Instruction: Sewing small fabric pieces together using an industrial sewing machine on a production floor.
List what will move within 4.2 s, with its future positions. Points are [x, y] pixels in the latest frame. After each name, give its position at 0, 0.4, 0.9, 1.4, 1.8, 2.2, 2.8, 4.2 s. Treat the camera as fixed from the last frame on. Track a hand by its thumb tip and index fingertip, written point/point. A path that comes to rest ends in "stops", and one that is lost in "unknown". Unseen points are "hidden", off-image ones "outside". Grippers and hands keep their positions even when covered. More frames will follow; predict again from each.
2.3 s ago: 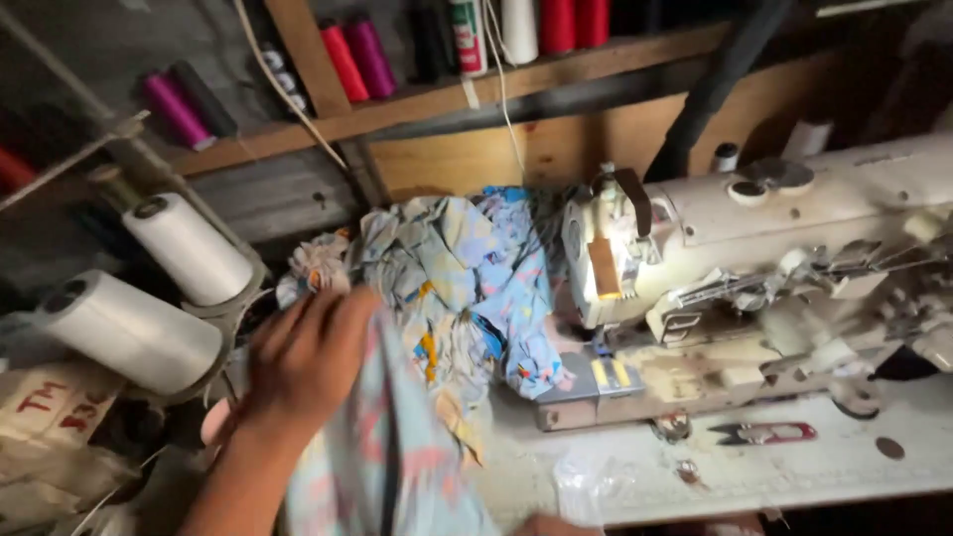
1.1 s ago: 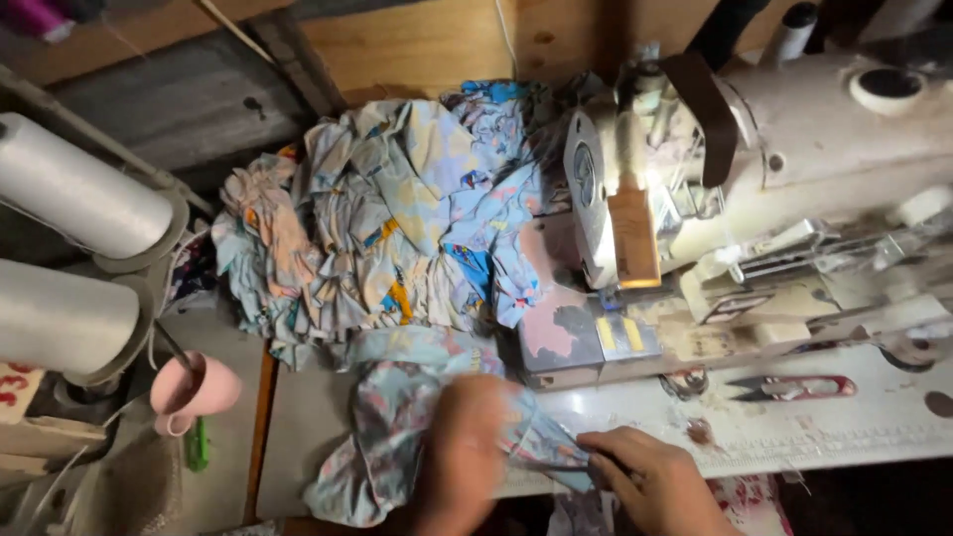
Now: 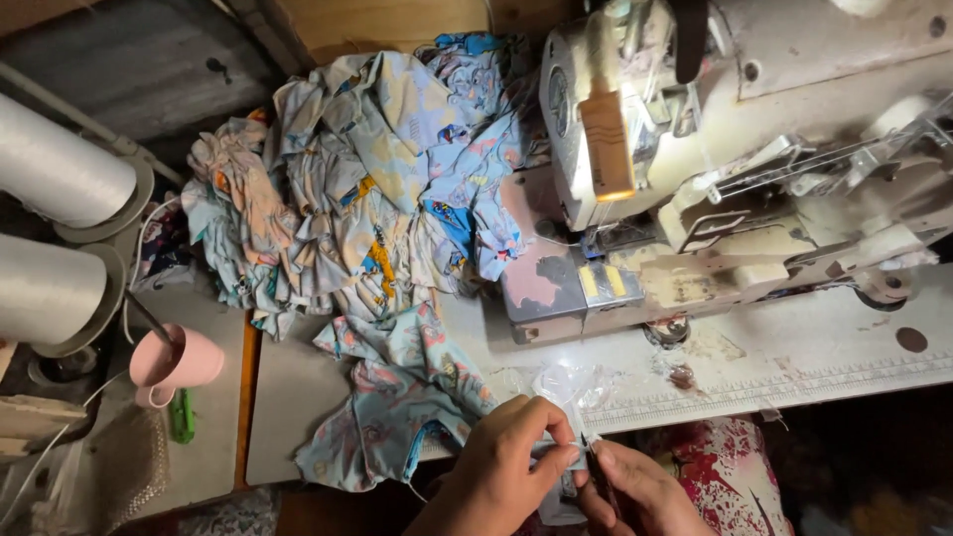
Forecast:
light blue printed small shirt: [396, 399] [389, 402] [391, 399] [389, 404] [390, 409] [391, 410] [407, 404] [416, 415]
red-handled thread snips: [594, 465] [687, 409] [795, 343] stops
left hand: [571, 450]/[559, 441] [562, 444]/[555, 435] [545, 457]/[541, 457] [522, 462]/[520, 461] [508, 477]/[515, 477] [553, 467]/[558, 446] [544, 474]/[528, 472] [514, 521]/[502, 517]
right hand: [599, 449]/[580, 483] [715, 384]/[713, 363] [596, 410]/[609, 378] [652, 380]/[658, 348] [623, 441]/[615, 429] [597, 484]/[592, 442] [584, 460]/[586, 482] [566, 511]/[590, 516]

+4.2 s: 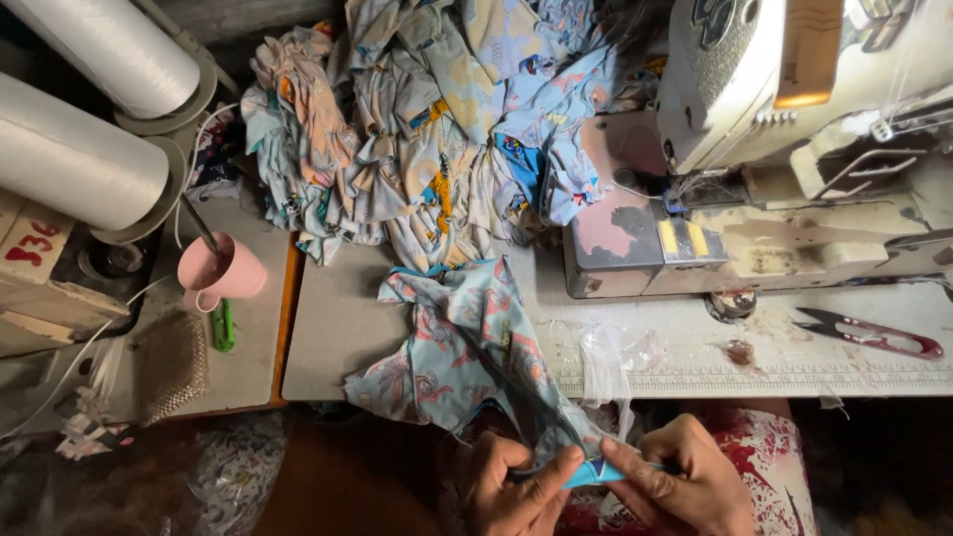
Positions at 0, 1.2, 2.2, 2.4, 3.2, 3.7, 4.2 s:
light blue printed small shirt: [469, 350] [606, 276] [597, 262] [593, 250] [582, 221] [541, 261] [559, 235]
left hand: [566, 464]/[558, 457] [645, 174]/[637, 172] [667, 140]/[657, 114] [647, 137]/[646, 116] [642, 168]/[632, 163] [681, 182]/[672, 199] [651, 166]/[662, 154]
right hand: [612, 464]/[638, 472] [679, 277]/[660, 305] [696, 264]/[671, 301] [691, 239]/[659, 287] [640, 293]/[611, 271] [717, 225]/[688, 201] [683, 212]/[673, 219]

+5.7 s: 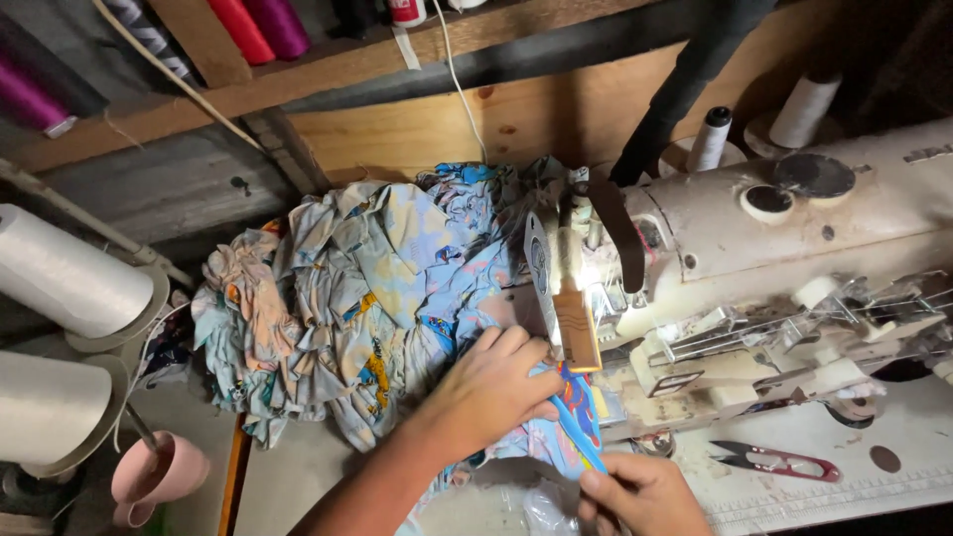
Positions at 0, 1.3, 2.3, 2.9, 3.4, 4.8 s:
light blue printed small shirt: [529, 439] [491, 448] [541, 446] [419, 448] [412, 449] [432, 456]
left hand: [555, 422]/[544, 395] [554, 387]/[551, 394] [571, 434]/[563, 421] [585, 446]/[559, 440] [579, 417]/[552, 424] [546, 360]/[550, 344]
right hand: [584, 480]/[580, 499] [576, 435]/[577, 441] [585, 482]/[575, 494] [579, 471]/[570, 454] [585, 449]/[575, 435] unknown

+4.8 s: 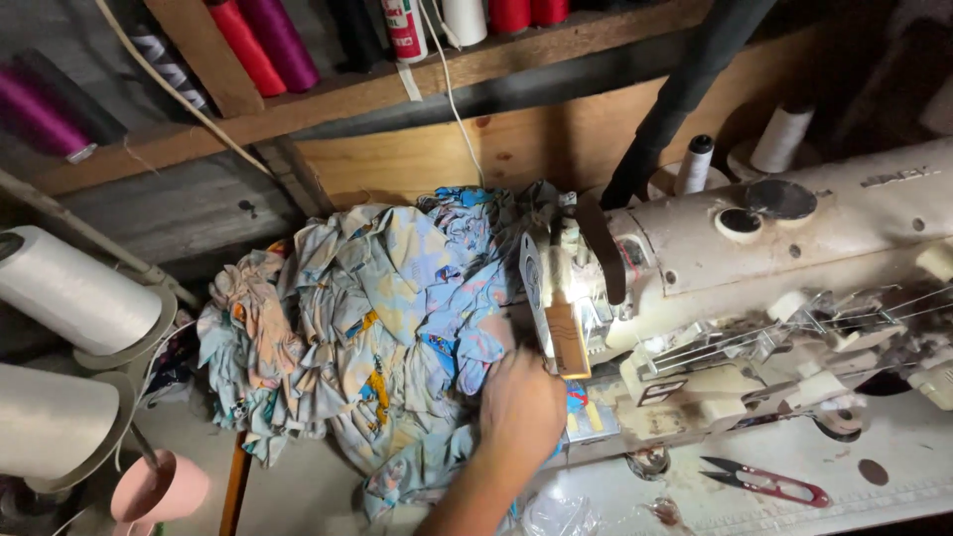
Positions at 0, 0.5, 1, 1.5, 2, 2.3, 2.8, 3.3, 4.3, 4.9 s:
light blue printed small shirt: [435, 469] [433, 480] [489, 474] [395, 503] [409, 464] [411, 468] [420, 477] [434, 483] [452, 514] [313, 518]
red-handled thread snips: [765, 482] [765, 482] [765, 482] [742, 460] [541, 408] [572, 445] [559, 524] [562, 494] hidden [739, 487]
left hand: [545, 374]/[548, 359] [554, 376]/[542, 377] [515, 331]/[508, 311] [483, 431]/[471, 407] [485, 434]/[479, 458] [489, 449]/[484, 471] [520, 495]/[534, 476] [539, 502]/[531, 509] [409, 428]/[417, 410] [154, 523]/[136, 524]

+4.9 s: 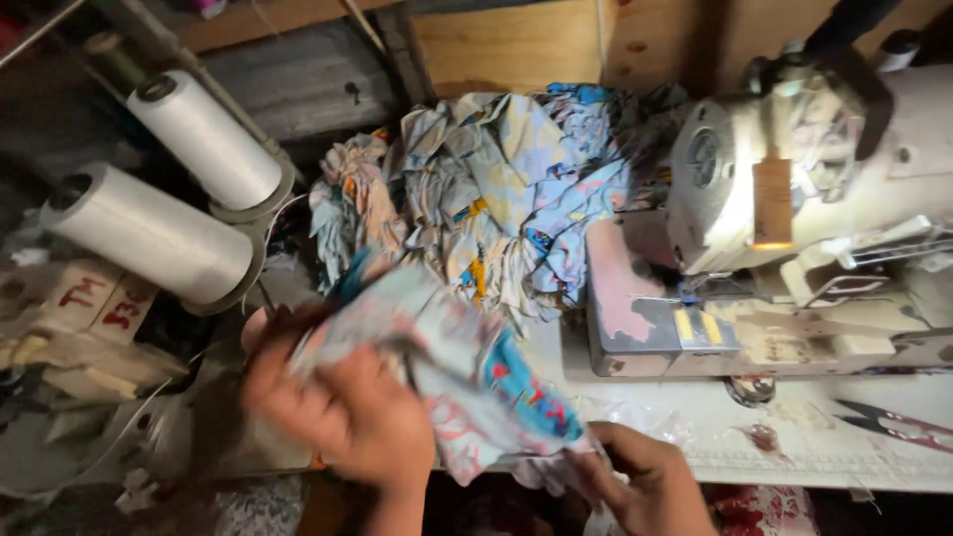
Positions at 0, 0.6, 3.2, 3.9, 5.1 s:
light blue printed small shirt: [439, 372] [519, 410] [453, 368] [533, 407] [531, 401]
red-handled thread snips: [896, 426] [895, 426] [921, 433] stops
left hand: [328, 334]/[315, 329] [591, 509]/[575, 508] [465, 386]/[445, 361] [587, 464]/[599, 487] [605, 501]/[601, 472]
right hand: [572, 456]/[568, 447] [911, 444]/[910, 405] unknown

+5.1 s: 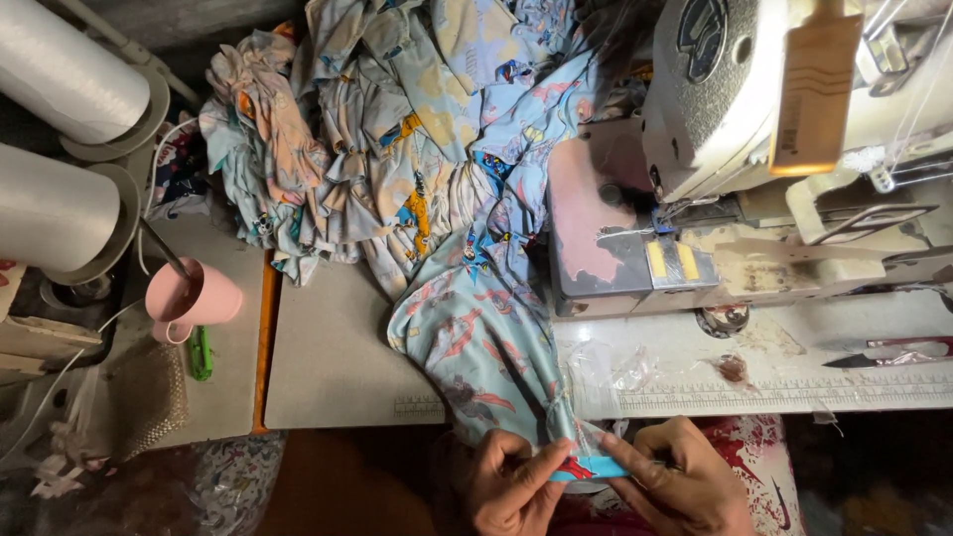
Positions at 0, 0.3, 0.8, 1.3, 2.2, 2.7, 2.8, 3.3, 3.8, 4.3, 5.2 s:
light blue printed small shirt: [484, 357] [473, 359] [480, 348] [586, 290] [589, 275] [569, 256] [570, 252] [545, 269] [531, 299] [545, 284] [541, 286]
left hand: [567, 465]/[561, 438] [565, 478]/[564, 453] [561, 417]/[563, 402] [633, 191]/[614, 195] [646, 184]/[630, 154] [651, 146]/[641, 121] [650, 151]/[649, 126] [643, 196]/[627, 205] [669, 210]/[645, 225] [639, 198]/[647, 192] [625, 221]/[633, 202]
right hand: [609, 470]/[615, 438] [604, 472]/[598, 439] [642, 436]/[629, 415] [656, 295]/[641, 329] [685, 307]/[665, 339] [675, 264]/[649, 318] [681, 266]/[654, 320] [708, 258]/[671, 232] [693, 264]/[666, 235] [683, 254]/[708, 297] [679, 290]/[659, 290]

